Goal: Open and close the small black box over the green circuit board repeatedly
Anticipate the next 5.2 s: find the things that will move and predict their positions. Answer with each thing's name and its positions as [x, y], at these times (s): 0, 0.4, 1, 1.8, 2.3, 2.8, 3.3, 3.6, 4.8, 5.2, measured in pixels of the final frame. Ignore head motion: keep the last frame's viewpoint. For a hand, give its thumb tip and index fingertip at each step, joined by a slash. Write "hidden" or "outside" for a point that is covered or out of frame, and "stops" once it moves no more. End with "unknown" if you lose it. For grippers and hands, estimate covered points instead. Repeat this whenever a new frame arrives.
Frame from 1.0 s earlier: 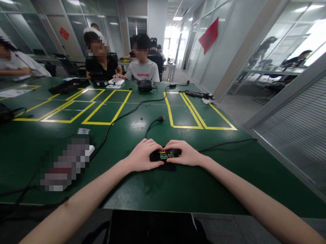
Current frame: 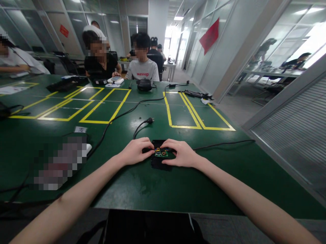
green circuit board with power cord: [161, 153] [159, 147] [158, 147] [159, 155] stops
left hand: [153, 151]/[153, 152] [152, 146]/[152, 148] [149, 144]/[149, 147] [152, 153]/[151, 154] [151, 152]/[150, 155] [152, 151]/[149, 155] [150, 149]/[150, 151] [149, 140]/[151, 140] [153, 145]/[154, 142] [153, 146]/[154, 145]
right hand: [162, 162]/[160, 150] [159, 152]/[160, 146] [168, 144]/[171, 150] [169, 155]/[168, 154] [170, 154]/[170, 157] [170, 154]/[171, 157] [171, 152]/[169, 155] [172, 139]/[169, 137] [167, 144]/[162, 139] [166, 146]/[162, 145]

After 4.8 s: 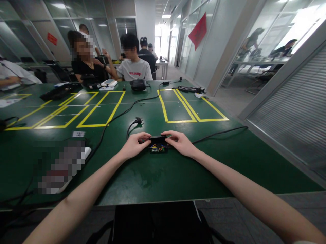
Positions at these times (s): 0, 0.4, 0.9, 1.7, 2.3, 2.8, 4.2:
black box lid: [158, 139] [158, 142] [158, 143] [157, 146] [161, 148] [159, 147] [161, 143]
left hand: [151, 142]/[152, 139] [151, 143]/[152, 142] [151, 141]/[152, 141] [154, 146]/[154, 145] [161, 154]/[149, 153] [162, 153]/[150, 153] [158, 148]/[159, 142]
right hand: [165, 140]/[160, 136] [164, 142]/[160, 141] [163, 144]/[160, 142] [162, 149]/[159, 149] [161, 155]/[160, 149] [161, 151]/[165, 150] [162, 150]/[160, 143]

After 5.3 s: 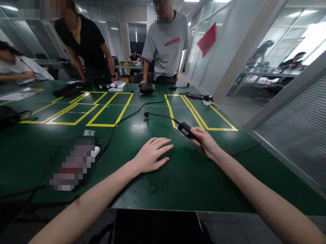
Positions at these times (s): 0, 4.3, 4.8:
left hand: [168, 158]/[174, 147] [166, 161]/[168, 159] [166, 161]/[168, 159]

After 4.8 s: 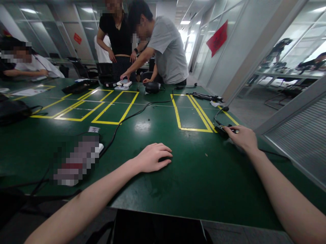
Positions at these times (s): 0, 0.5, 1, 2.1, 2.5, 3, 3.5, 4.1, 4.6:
green circuit board with power cord: hidden [226, 130] [181, 153] [175, 157] [171, 150] [172, 158] [173, 155] [171, 151] [171, 151]
black box base: hidden [218, 132] [182, 163] [173, 156] stops
left hand: [170, 162]/[172, 160] [170, 161]/[172, 159] [172, 163]/[175, 151] [167, 156]/[167, 156] [163, 148]/[162, 149] [164, 154]/[163, 157] [165, 153]/[164, 155] [163, 149]/[161, 153] [163, 144]/[163, 144]

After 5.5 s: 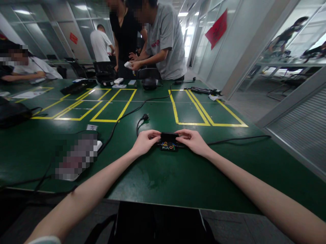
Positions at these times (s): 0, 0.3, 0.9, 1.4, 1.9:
black box lid: [169, 137] [168, 138] [169, 143] [171, 147] [173, 149]
left hand: [160, 138]/[162, 135] [160, 139]/[162, 136] [164, 144]/[164, 142] [172, 151]/[160, 152] [175, 156]/[161, 151]
right hand: [175, 139]/[173, 135] [175, 140]/[173, 136] [174, 145]/[172, 142] [173, 154]/[171, 149] [173, 156]/[178, 154]

